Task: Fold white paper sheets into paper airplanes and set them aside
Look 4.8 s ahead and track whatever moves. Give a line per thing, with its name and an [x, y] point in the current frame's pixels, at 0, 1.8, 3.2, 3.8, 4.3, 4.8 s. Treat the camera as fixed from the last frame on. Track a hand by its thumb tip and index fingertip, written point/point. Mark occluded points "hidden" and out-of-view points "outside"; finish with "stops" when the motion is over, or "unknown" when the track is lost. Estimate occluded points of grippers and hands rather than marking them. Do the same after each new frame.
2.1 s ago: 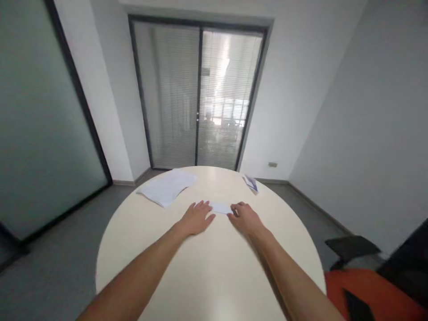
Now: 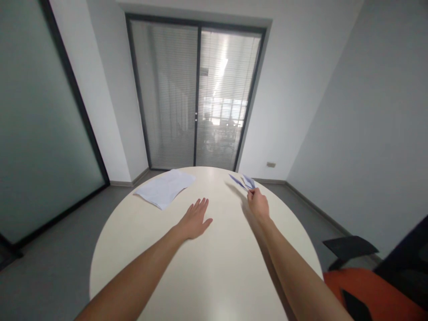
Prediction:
folded white paper airplane: [239, 183] [243, 178] [255, 186] stops
white paper sheet: [165, 188] [165, 188] [165, 184] [169, 184] [185, 186] [217, 213]
right hand: [251, 193]/[251, 193] [247, 186]/[248, 182] [241, 204]/[238, 201] [238, 206]/[235, 203] [236, 198]/[233, 195] [228, 203]/[226, 196]

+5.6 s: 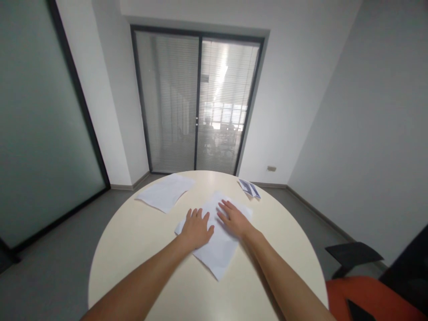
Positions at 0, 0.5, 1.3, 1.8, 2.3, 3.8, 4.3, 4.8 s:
white paper sheet: [216, 233] [223, 241] [224, 242] [227, 210] [211, 207] [219, 234] [222, 238] [209, 224]
left hand: [213, 226]/[209, 214] [210, 223]/[211, 218] [212, 225]/[210, 212] [209, 216]/[211, 207] [179, 190]/[184, 193] [217, 235]/[216, 215] [220, 241]/[220, 219] [211, 225]/[206, 210]
right hand: [219, 215]/[219, 205] [218, 226]/[209, 219] [234, 215]/[234, 204] unknown

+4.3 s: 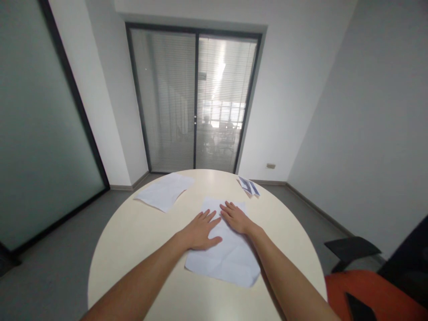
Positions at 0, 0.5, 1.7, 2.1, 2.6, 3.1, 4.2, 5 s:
white paper sheet: [223, 237] [210, 224] [211, 213] [212, 208] [212, 208] [212, 209] [220, 229] [218, 243]
left hand: [221, 240]/[221, 218] [212, 224]/[207, 209] [208, 217]/[207, 210] [211, 222]/[206, 209] [210, 222]/[207, 210] [213, 228]/[211, 212] [213, 241]/[220, 222] [216, 232]/[216, 215]
right hand: [221, 212]/[220, 206] [212, 219]/[210, 208] [214, 228]/[212, 213] [221, 230]/[218, 213] [233, 237]/[230, 229] [227, 228]/[228, 226] [220, 221]/[216, 211] [221, 221]/[219, 208]

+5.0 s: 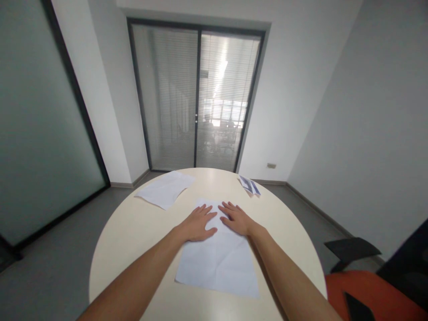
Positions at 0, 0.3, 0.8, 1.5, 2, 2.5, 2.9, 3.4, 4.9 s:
white paper sheet: [218, 241] [218, 240] [217, 236] [217, 217] [214, 211] [214, 208] [215, 207] [217, 206] [221, 205]
left hand: [216, 230]/[216, 213] [215, 228]/[216, 212] [209, 221]/[213, 210] [211, 225]/[212, 213] [213, 225]/[212, 211] [213, 228]/[213, 216] [205, 226]/[209, 222] [203, 209]/[200, 218] [202, 208]/[199, 210]
right hand: [222, 219]/[219, 206] [225, 213]/[226, 204] [223, 216]/[225, 205] [218, 217]/[220, 204] [220, 237]/[215, 216] [219, 238]/[216, 221] [223, 228]/[220, 221] [236, 224]/[231, 215] [240, 207]/[242, 207]

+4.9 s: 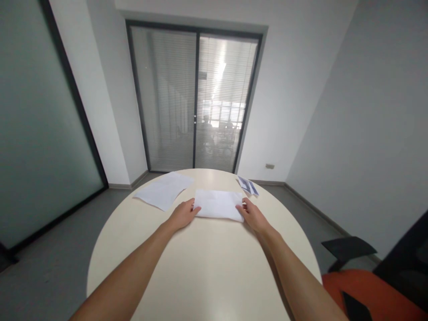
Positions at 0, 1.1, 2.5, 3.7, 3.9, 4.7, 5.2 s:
white paper sheet: [218, 204] [216, 203] [217, 205] [217, 220] [217, 221] [219, 220] [214, 220]
left hand: [200, 208]/[197, 209] [199, 211]/[197, 206] [194, 211]/[195, 196] [217, 234]/[215, 213] [217, 234]/[215, 213] [215, 231]/[214, 212] [211, 223]/[211, 212]
right hand: [237, 206]/[239, 206] [237, 212]/[237, 199] [237, 210]/[239, 212] [213, 217]/[213, 207] [222, 214]/[225, 204] [226, 214]/[227, 205] [216, 222]/[216, 209]

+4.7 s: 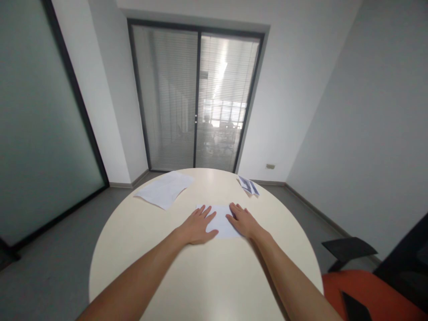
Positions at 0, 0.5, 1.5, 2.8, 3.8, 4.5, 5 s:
white paper sheet: [220, 221] [215, 221] [213, 221] [213, 220] [209, 216] [211, 211] [212, 212]
left hand: [217, 232]/[215, 213] [212, 223]/[212, 212] [210, 220]/[207, 208] [212, 223]/[209, 210] [210, 220]/[209, 210] [212, 227]/[213, 216] unknown
right hand: [228, 215]/[228, 205] [218, 223]/[217, 209] [218, 223]/[218, 210] [222, 220]/[218, 212] [218, 239]/[216, 215] unknown

